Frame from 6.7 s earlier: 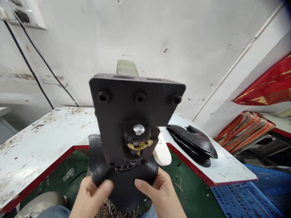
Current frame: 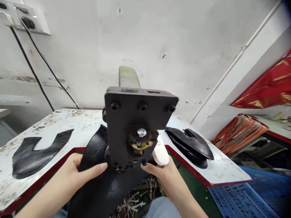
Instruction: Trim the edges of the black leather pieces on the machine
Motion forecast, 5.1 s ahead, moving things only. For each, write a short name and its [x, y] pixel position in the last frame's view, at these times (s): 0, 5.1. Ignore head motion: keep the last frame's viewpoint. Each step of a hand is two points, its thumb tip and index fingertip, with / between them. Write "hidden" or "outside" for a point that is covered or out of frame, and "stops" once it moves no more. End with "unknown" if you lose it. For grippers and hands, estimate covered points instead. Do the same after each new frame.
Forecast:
right hand: [141, 163]/[143, 160] [145, 159]/[146, 152]

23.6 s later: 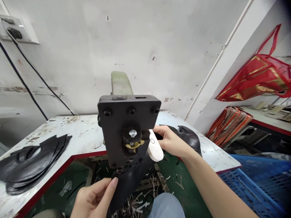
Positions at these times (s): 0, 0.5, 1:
black leather piece: [127, 180] [114, 184] [121, 181]
right hand: [144, 144]/[141, 138] [138, 167]/[143, 160] [136, 177]/[134, 161]

